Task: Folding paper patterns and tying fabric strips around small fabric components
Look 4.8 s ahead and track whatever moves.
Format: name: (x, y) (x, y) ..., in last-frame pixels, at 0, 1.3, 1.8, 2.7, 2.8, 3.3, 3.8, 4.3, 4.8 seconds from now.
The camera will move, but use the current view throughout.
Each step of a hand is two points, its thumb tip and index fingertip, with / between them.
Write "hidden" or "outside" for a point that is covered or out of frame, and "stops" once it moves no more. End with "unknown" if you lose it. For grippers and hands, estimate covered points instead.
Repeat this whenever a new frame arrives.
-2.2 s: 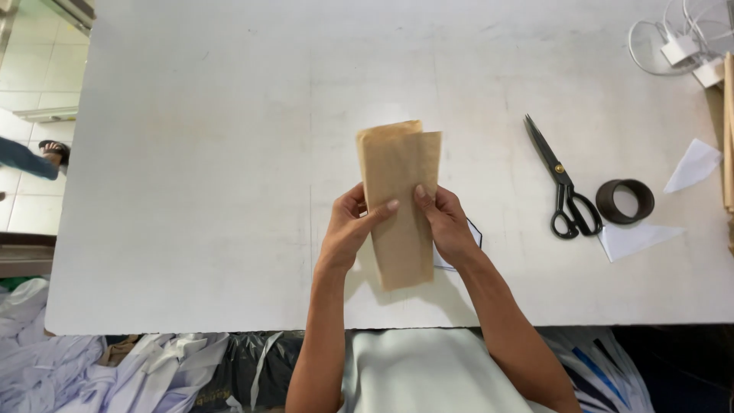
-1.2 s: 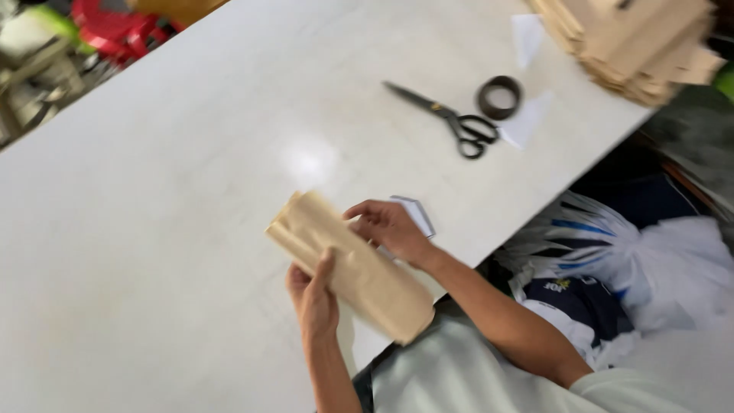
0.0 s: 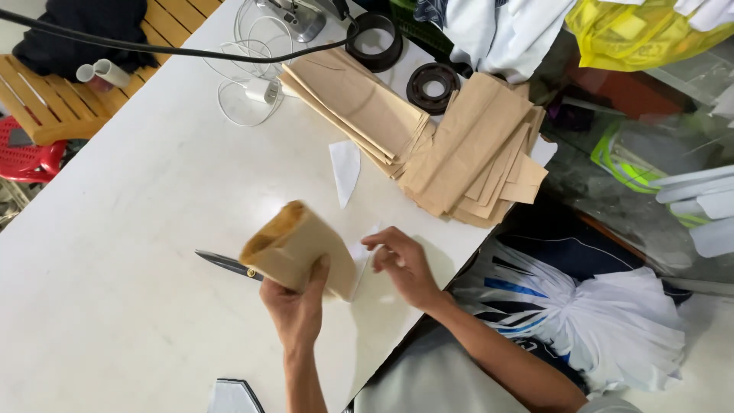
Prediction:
folded brown paper pattern: (300, 251) (419, 57) (417, 44) hidden hidden hidden hidden hidden hidden
left hand: (324, 257)/(313, 260) (401, 65)/(416, 47) (411, 81)/(431, 52) outside outside outside outside outside outside
right hand: (380, 258)/(363, 245) (393, 263)/(395, 257) (393, 257)/(396, 253) (291, 334)/(302, 331) (274, 385)/(277, 384) outside outside outside outside

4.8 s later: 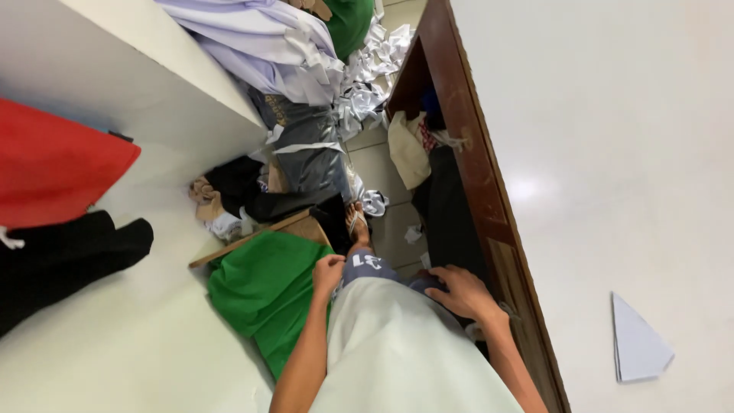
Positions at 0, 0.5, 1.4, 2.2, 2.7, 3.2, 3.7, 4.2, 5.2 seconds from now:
small stack of white and navy fabric pieces: (637, 344) (637, 344) (637, 344) (637, 344) (637, 344) (637, 344) (631, 348) (658, 353) (619, 346)
long white fabric strip: (306, 147) (306, 147) (288, 153) (416, 150) (651, 334) (691, 307) (700, 314) stops
left hand: (342, 262)/(345, 258) (365, 261)/(334, 254) (342, 221)/(320, 218) (303, 160)/(290, 180) (611, 155)/(585, 144) (728, 258)/outside (651, 341)/(657, 326) (700, 335)/(718, 342) (624, 355)/(624, 351)
right hand: (428, 290)/(431, 271) (383, 238)/(383, 240) (315, 158)/(317, 164) (578, 114)/(574, 119) outside outside (629, 390)/(642, 380) (650, 398)/(657, 388) (628, 372)/(630, 368)

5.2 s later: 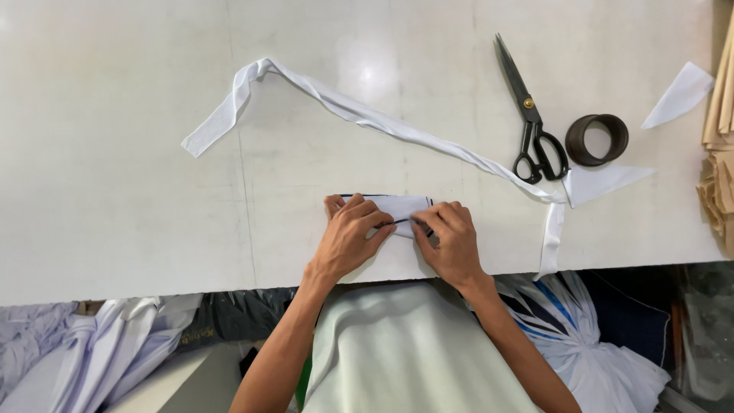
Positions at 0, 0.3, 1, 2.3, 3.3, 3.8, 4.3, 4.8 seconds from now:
small stack of white and navy fabric pieces: (396, 213) (400, 211) (405, 208) (409, 202) (396, 173) (376, 178) stops
long white fabric strip: (378, 123) (378, 123) (378, 123) (378, 123) (378, 147) (382, 157) (399, 158) (383, 146)
left hand: (392, 227)/(390, 224) (392, 222)/(392, 218) (396, 214)/(395, 211) (407, 219)/(405, 200) (400, 180)/(392, 164) (348, 107)/(319, 130) (398, 167)/(411, 155) (405, 147)/(404, 166)
right hand: (414, 224)/(413, 218) (409, 233)/(408, 225) (418, 213)/(417, 211) (420, 206)/(414, 195) (412, 231)/(409, 198) (473, 255)/(494, 232) (427, 191)/(435, 176) (423, 148)/(420, 140)

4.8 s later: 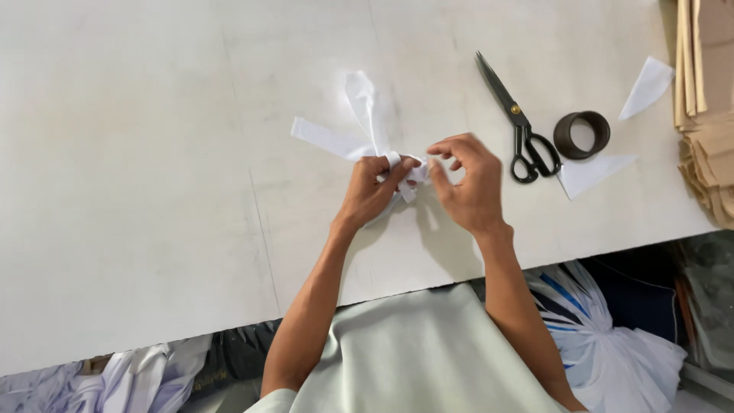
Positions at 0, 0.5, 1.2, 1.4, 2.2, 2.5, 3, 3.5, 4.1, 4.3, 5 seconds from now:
small stack of white and navy fabric pieces: (390, 195) (390, 195) (390, 195) (390, 195) (390, 195) (371, 184) (367, 200) (396, 230) (372, 228) (294, 204) (208, 152)
long white fabric strip: (392, 163) (400, 175) (396, 169) (398, 168) (386, 180) (380, 183) (380, 198) (401, 215) (391, 210) (303, 199) (217, 149)
left hand: (414, 161)/(415, 179) (410, 146)/(404, 165) (397, 188)/(385, 181) (406, 187)/(396, 181) (362, 167)/(349, 176) (344, 158)/(319, 168) (307, 170)/(301, 175) (276, 179)/(240, 220) (241, 193)/(214, 222) (199, 103)/(191, 125) (12, 23)/outside
right hand: (431, 161)/(428, 153) (395, 193)/(404, 163) (410, 171)/(405, 185) (410, 171)/(406, 190) (415, 197)/(419, 194) (430, 207)/(436, 210) (446, 205)/(452, 212) (515, 200)/(508, 217) (553, 212)/(538, 223) (458, 275)/(470, 273) (309, 330)/(333, 336)

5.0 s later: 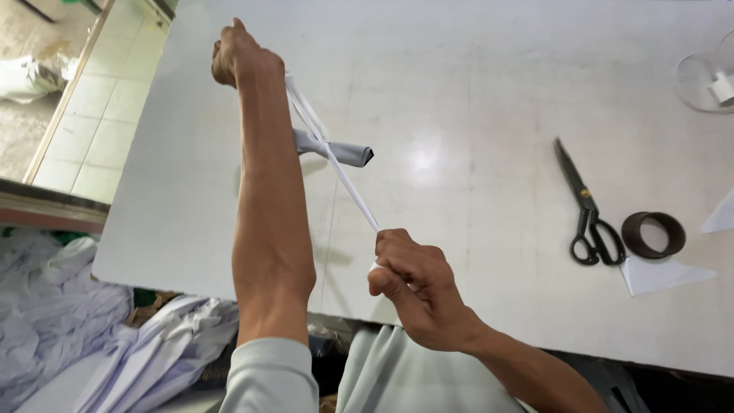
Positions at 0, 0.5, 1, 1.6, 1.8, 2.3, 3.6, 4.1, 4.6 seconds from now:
small stack of white and navy fabric pieces: (327, 148) (346, 195) (410, 196) (411, 208) (412, 216) (460, 224) (433, 221) (424, 230) (368, 249)
long white fabric strip: (329, 151) (348, 197) (424, 192) (419, 207) (418, 211) (486, 210) (442, 212) (435, 222) (368, 267)
left hand: (236, 44)/(229, 50) (287, 120)/(276, 120) (341, 155)/(327, 145) (396, 204)/(389, 203) (388, 204)/(390, 221) (447, 187)/(451, 228) (445, 257)/(427, 276) (420, 274)/(407, 293) (340, 286)/(334, 303)
right hand: (375, 271)/(385, 294) (390, 287)/(403, 308) (529, 268)/(546, 254) (445, 214)/(453, 230) (512, 214)/(503, 231) (643, 110)/(656, 113) (486, 133)/(489, 144) (481, 145)/(492, 165) (375, 262)/(379, 286)

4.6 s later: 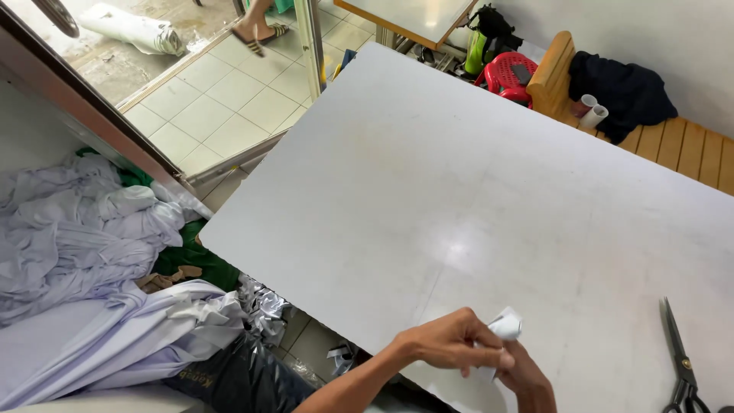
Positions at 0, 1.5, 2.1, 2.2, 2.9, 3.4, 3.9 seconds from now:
small stack of white and navy fabric pieces: (501, 330) (486, 321) (484, 342) (483, 347) (491, 349) (496, 359) (492, 348)
long white fabric strip: (493, 348) (491, 350) (476, 331) (477, 334) (485, 342) stops
left hand: (509, 361)/(483, 374) (455, 319)/(474, 310) (493, 354)/(476, 361) (489, 361)/(480, 356) (487, 349)/(473, 347) (472, 339)/(465, 338) (480, 369)/(468, 363)
right hand: (474, 341)/(469, 366) (556, 395)/(566, 404) (492, 332)/(472, 308) (495, 354)/(464, 336) (496, 350)/(499, 344) (536, 382)/(543, 387) (533, 272)/(532, 289)

